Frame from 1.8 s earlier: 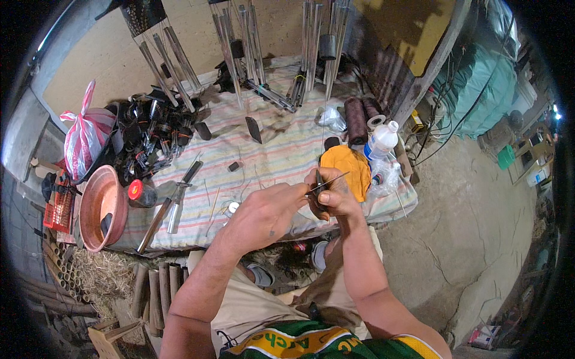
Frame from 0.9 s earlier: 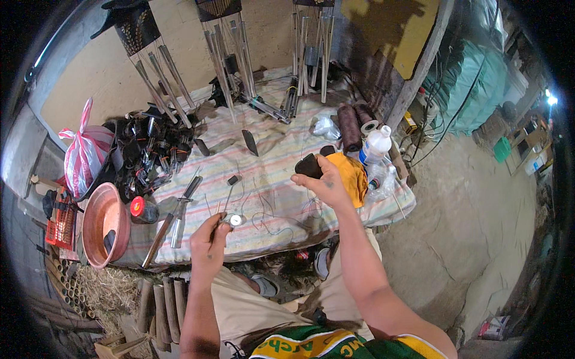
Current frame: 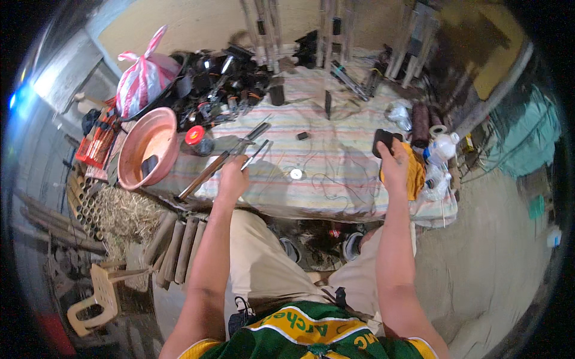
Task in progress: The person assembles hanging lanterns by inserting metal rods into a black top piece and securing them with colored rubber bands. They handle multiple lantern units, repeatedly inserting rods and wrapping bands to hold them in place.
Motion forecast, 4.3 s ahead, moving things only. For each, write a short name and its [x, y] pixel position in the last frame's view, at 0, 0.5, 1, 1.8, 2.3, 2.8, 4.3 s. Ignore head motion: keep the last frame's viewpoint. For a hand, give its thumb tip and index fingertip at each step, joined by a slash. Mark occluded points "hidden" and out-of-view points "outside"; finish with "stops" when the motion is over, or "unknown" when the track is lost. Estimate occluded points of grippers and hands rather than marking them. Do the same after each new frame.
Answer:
thin wooden applicator stick: [443, 212] [443, 212] [443, 212] [435, 214] [462, 217] [366, 146] [320, 143]
black wind chime pendant: [386, 143] [373, 140] [369, 137] [373, 135] [372, 138] [377, 150] [367, 159]
left hand: [243, 169]/[243, 159] [314, 152]/[320, 144] [447, 208]/[449, 208] [434, 202]/[436, 202] [454, 212]/[461, 212] [366, 155]/[373, 132] [324, 141]/[323, 138]
right hand: [379, 143]/[380, 136] [363, 141]/[364, 137] [357, 140]/[358, 134] [362, 136]/[363, 134] [362, 139]/[363, 136] [374, 148]/[371, 140] [365, 164]/[365, 152]

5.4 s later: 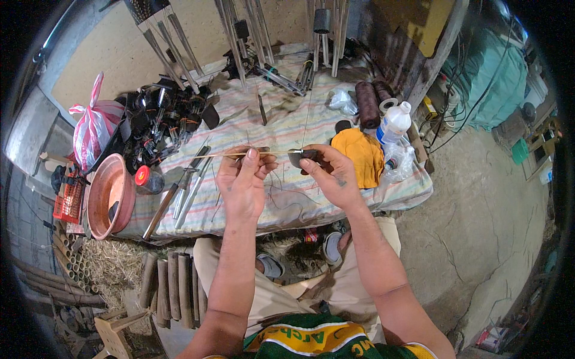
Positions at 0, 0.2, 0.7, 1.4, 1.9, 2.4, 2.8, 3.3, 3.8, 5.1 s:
thin wooden applicator stick: [246, 154] [246, 153] [238, 157] [178, 207] [167, 221] [182, 192] [215, 174] [224, 173] [219, 173] [218, 177]
black wind chime pendant: [302, 159] [302, 158] [303, 156] [324, 102] stops
black wind chime pendant: [262, 109] [262, 109] [262, 109] [262, 109] [276, 121] [305, 148] [287, 164] [277, 169] stops
left hand: [250, 152]/[250, 147] [249, 151]/[248, 146] [240, 154]/[239, 149] [178, 206]/[178, 203] [167, 220]/[165, 216] [187, 191]/[185, 186] [226, 168]/[223, 166] [238, 167]/[233, 165] [233, 164]/[231, 163] [230, 169]/[227, 167]
right hand: [303, 164]/[302, 152] [303, 164]/[302, 152] [304, 161]/[303, 150] [290, 113]/[306, 92] [271, 120]/[271, 118] [317, 139]/[301, 130] [283, 165]/[287, 159] [277, 171]/[281, 165] stops

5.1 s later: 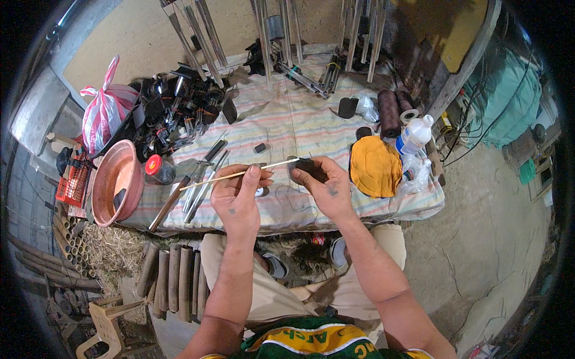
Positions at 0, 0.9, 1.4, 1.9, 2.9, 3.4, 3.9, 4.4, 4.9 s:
thin wooden applicator stick: [239, 174] [236, 173] [238, 174] [237, 174] [158, 222] [151, 246] [168, 230] [178, 195] [201, 186]
black wind chime pendant: [302, 171] [301, 170] [301, 170] [301, 169] [297, 111] [296, 105] stops
black wind chime pendant: [229, 110] [229, 110] [229, 110] [229, 110] [229, 110] [236, 108] [257, 133] [260, 166] [267, 164]
left hand: [252, 167]/[248, 164] [250, 167]/[245, 163] [252, 170]/[247, 164] [251, 170]/[246, 163] [165, 216]/[161, 211] [155, 237]/[153, 236] [173, 226]/[170, 224] [186, 189]/[184, 184] [215, 175]/[212, 172]
right hand: [296, 172]/[298, 167] [295, 173]/[298, 167] [294, 173]/[297, 167] [294, 173]/[297, 166] [296, 115]/[307, 102] [234, 114]/[241, 109] [254, 134]/[253, 129] [256, 164]/[251, 154] [261, 171]/[261, 154]

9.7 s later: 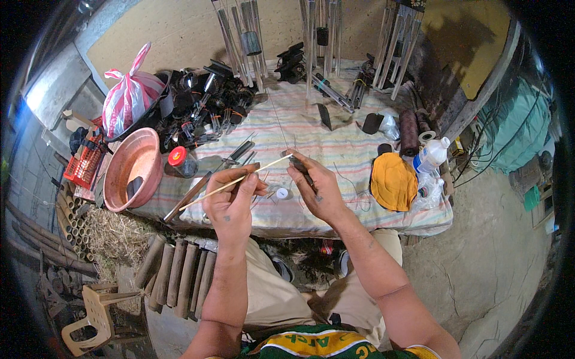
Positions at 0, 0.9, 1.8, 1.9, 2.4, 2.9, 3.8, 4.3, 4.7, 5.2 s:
thin wooden applicator stick: [236, 181] [238, 180] [238, 179] [239, 180] [236, 177] [234, 178] [206, 183] [154, 224] [149, 239] [339, 305]
black wind chime pendant: [300, 168] [300, 167] [301, 168] [301, 168] [300, 167] [300, 168] [296, 162] [272, 133] [259, 116] [259, 116]
left hand: [250, 175]/[247, 168] [251, 172]/[247, 168] [249, 172]/[246, 167] [251, 173]/[248, 168] [247, 170]/[243, 165] [245, 173]/[242, 168] [220, 178]/[217, 175] [171, 223]/[172, 223] [163, 236]/[165, 230] [294, 244]/[304, 225]
right hand: [292, 172]/[291, 153] [291, 172]/[292, 152] [292, 173]/[292, 153] [291, 173]/[291, 154] [290, 172]/[290, 153] [289, 171]/[289, 152] [288, 165]/[287, 155] [270, 136]/[272, 133] [272, 140]/[275, 134] [326, 287]/[317, 287]

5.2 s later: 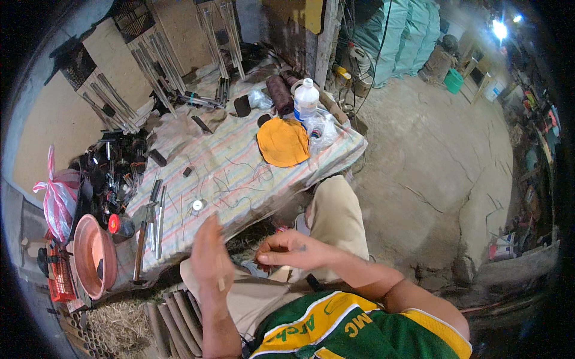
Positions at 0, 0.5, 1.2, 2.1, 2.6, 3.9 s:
small metal-handled knife: [151, 228] [151, 228] [151, 228] [151, 228] [151, 228] [152, 209]
thin wooden applicator stick: [217, 260] [354, 196] [352, 139] [338, 136] hidden [268, 140]
black wind chime pendant: [157, 158] [157, 158] [157, 158] [157, 158] [157, 158] [186, 180]
left hand: [214, 239]/[210, 220] [305, 217]/[306, 205] [359, 224]/[358, 207] [242, 263]/[236, 258] [201, 278]/[198, 274] [155, 222]/[150, 215]
right hand: [261, 259]/[258, 263] [323, 224]/[324, 211] [339, 129]/[341, 126] [351, 146]/[351, 141] [193, 157]/[194, 144] [175, 182]/[178, 173]

